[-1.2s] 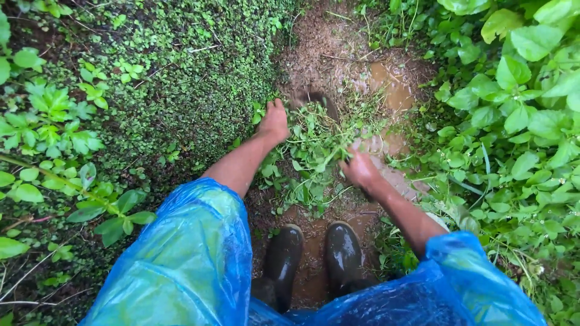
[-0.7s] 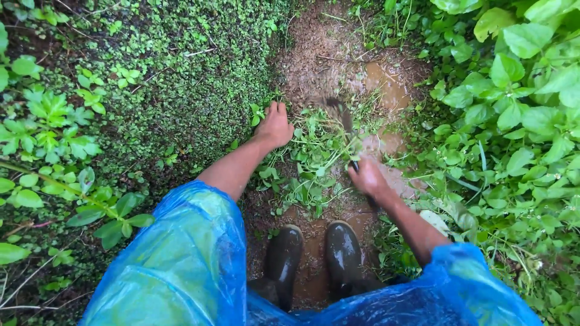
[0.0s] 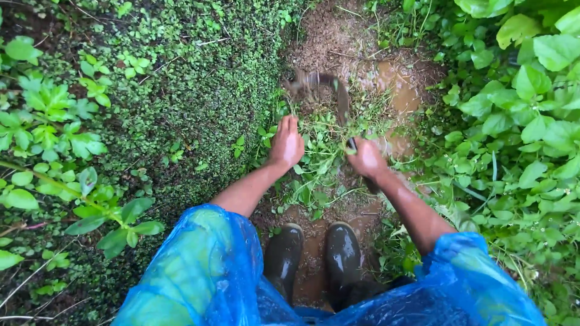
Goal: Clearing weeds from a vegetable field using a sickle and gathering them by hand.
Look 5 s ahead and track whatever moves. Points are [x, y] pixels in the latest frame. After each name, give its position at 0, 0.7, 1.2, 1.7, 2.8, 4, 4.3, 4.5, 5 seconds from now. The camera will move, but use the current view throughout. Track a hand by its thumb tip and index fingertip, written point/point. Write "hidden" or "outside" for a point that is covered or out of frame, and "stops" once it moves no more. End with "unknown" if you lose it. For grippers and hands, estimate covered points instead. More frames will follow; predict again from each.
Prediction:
curved sickle with wooden handle: [344, 120] [332, 114] [337, 120] [373, 107] [384, 140] [375, 138] [380, 137] [365, 146] [360, 152]
bunch of cut weeds: [323, 141] [323, 141] [323, 141] [323, 141] [323, 141] [323, 141] [323, 141] [335, 131] [342, 113]
left hand: [297, 135]/[297, 119] [291, 140]/[292, 122] [293, 137]/[289, 117] [317, 139]/[300, 111] [324, 135]/[314, 106] [329, 147]/[301, 115] [328, 144]/[300, 112] [330, 143]/[302, 111] [347, 132]/[314, 104]
right hand: [340, 156]/[347, 150] [338, 151]/[344, 143] [343, 153]/[348, 152] [355, 140]/[362, 140] [369, 161]/[372, 164] [369, 173]/[371, 168] [371, 173]/[371, 169] [365, 178]/[360, 173] [357, 183]/[355, 179]

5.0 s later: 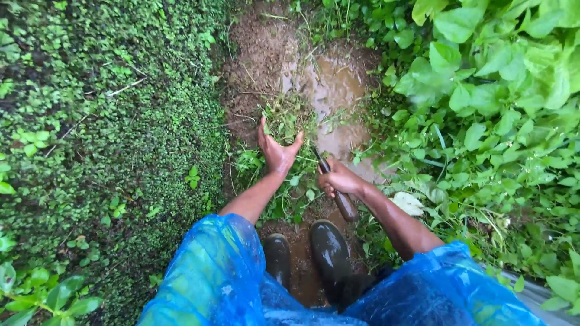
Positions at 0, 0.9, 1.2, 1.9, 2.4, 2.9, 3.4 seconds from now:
curved sickle with wooden handle: [316, 152] [365, 131] [486, 116] hidden hidden hidden hidden
bunch of cut weeds: [287, 120] [329, 43] outside hidden hidden hidden hidden
left hand: [301, 135]/[262, 116] [339, 89]/[287, 49] [371, 16]/outside unknown
right hand: [321, 183]/[318, 180] [366, 184]/[362, 168] [477, 257]/[475, 218] unknown

